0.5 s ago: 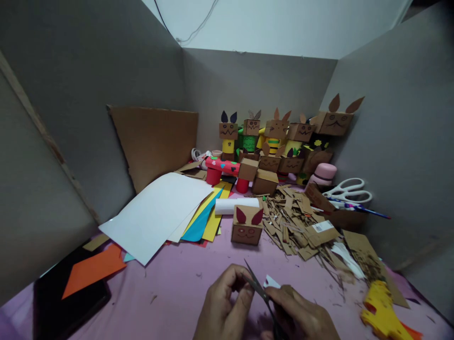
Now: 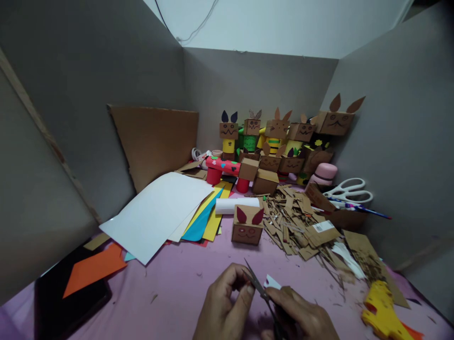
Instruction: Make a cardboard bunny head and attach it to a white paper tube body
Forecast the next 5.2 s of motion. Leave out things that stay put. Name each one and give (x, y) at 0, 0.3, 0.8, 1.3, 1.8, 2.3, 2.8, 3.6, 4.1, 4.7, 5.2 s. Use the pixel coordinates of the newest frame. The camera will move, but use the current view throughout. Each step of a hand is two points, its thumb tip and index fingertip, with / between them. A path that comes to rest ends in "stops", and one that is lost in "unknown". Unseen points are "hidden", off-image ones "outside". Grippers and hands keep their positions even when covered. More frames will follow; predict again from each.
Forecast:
black-handled scissors: hidden hidden (262, 304) (272, 313) stops
tiny white paper cutout: (252, 284) (252, 284) (252, 279) (266, 296) (274, 300) (269, 294) (269, 294) (268, 293) (265, 286) (270, 285) (271, 285)
left hand: (253, 283)/(255, 292) (255, 283)/(256, 292) (254, 278)/(248, 287) (268, 293)/(263, 302) (275, 301)/(276, 313) (272, 292)/(276, 323) (271, 289)/(272, 309) (269, 292)/(271, 308) (262, 279)/(264, 287) (262, 276)/(267, 286) (260, 281)/(269, 300)

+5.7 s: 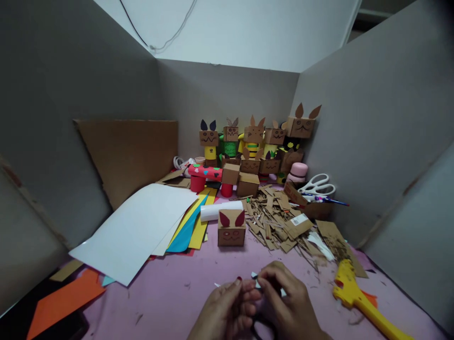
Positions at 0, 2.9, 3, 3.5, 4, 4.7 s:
cardboard bunny head with dark red ears: (231, 230) (237, 271) (238, 271) (237, 266) (237, 262) (242, 247)
tiny white paper cutout: (257, 282) (228, 262) (229, 263) (228, 261) hidden hidden
left hand: (246, 278)/(255, 284) (222, 275)/(221, 266) (224, 275)/(224, 264) (222, 276)/(226, 262) (217, 274)/(221, 272) (216, 259)/(207, 261)
right hand: (264, 276)/(260, 285) (243, 267)/(244, 244) (244, 267)/(245, 244) (240, 269)/(254, 240) (237, 276)/(260, 244) (242, 249)/(258, 230)

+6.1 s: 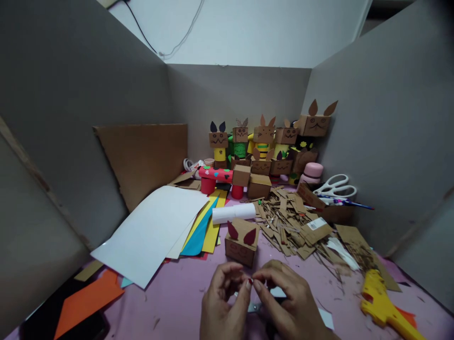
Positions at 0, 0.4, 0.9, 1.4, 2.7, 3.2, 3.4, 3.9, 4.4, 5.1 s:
black-handled scissors: (260, 308) (260, 308) (260, 308) (262, 310) (294, 274) (286, 282) (285, 283) (282, 282) (281, 282) (268, 292)
tiny white paper cutout: (251, 280) (252, 281) (253, 280) (240, 269) hidden hidden hidden (268, 290) (264, 293) (242, 275)
left hand: (249, 279)/(242, 271) (250, 279)/(245, 272) (252, 280)/(244, 270) (241, 266)/(231, 262) unknown
right hand: (257, 280)/(253, 285) (258, 280)/(255, 288) (263, 272)/(256, 280) (291, 335)/(270, 311) (314, 304)/(284, 271) (268, 307)/(273, 283) (266, 307)/(274, 280) (261, 304)/(270, 278) (261, 302)/(269, 276) unknown

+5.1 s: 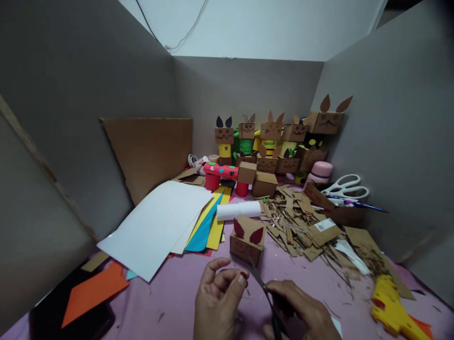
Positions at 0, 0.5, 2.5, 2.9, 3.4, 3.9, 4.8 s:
black-handled scissors: (274, 293) (265, 299) hidden (280, 289) (284, 283) (282, 282) (304, 266)
tiny white paper cutout: (248, 274) (245, 279) (249, 274) (259, 285) (271, 299) (270, 336) (270, 336)
left hand: (247, 272)/(227, 264) (247, 277)/(231, 268) (247, 270)/(234, 258) (256, 279)/(241, 261) (269, 295)/(256, 274) (267, 290)/(257, 274) (265, 331)/outside

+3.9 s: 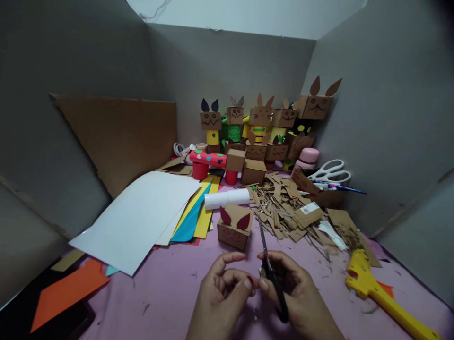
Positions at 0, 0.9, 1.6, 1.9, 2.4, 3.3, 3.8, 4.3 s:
black-handled scissors: (267, 266) (292, 252) (277, 269) (263, 282) (257, 278) (256, 279) (242, 291) (242, 310)
tiny white paper cutout: (255, 315) (255, 315) (255, 300) (252, 293) (251, 294) (249, 293) stops
left hand: (252, 276)/(243, 261) (251, 311)/(257, 325) (254, 293)/(251, 304) (255, 292)/(243, 284) (252, 296)/(241, 283) (247, 295)/(240, 280) (234, 287)/(239, 287) (243, 290)/(240, 278)
right hand: (252, 288)/(255, 259) (274, 260)/(277, 244) (260, 277)/(263, 257) (247, 303)/(251, 273) (246, 299)/(248, 273) (244, 307)/(246, 275) (256, 317)/(238, 294) (253, 295)/(243, 303)

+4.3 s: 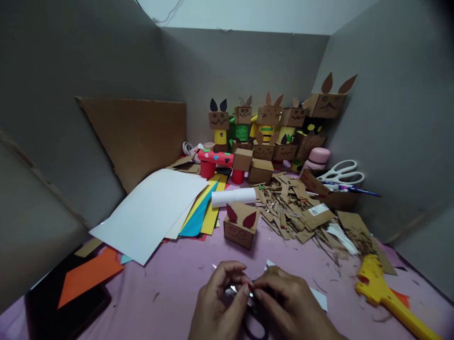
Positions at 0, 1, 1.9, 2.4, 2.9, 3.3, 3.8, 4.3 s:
left hand: (248, 284)/(245, 273) (254, 283)/(240, 264) (248, 289)/(249, 272) (254, 286)/(250, 277) (259, 288)/(257, 296) (255, 287)/(253, 297) stops
right hand: (258, 291)/(248, 298) (257, 291)/(250, 296) (255, 285)/(260, 302) (257, 277)/(257, 290) (257, 279)/(257, 292) (258, 282)/(256, 296) (256, 281)/(256, 290) (260, 274)/(258, 284)

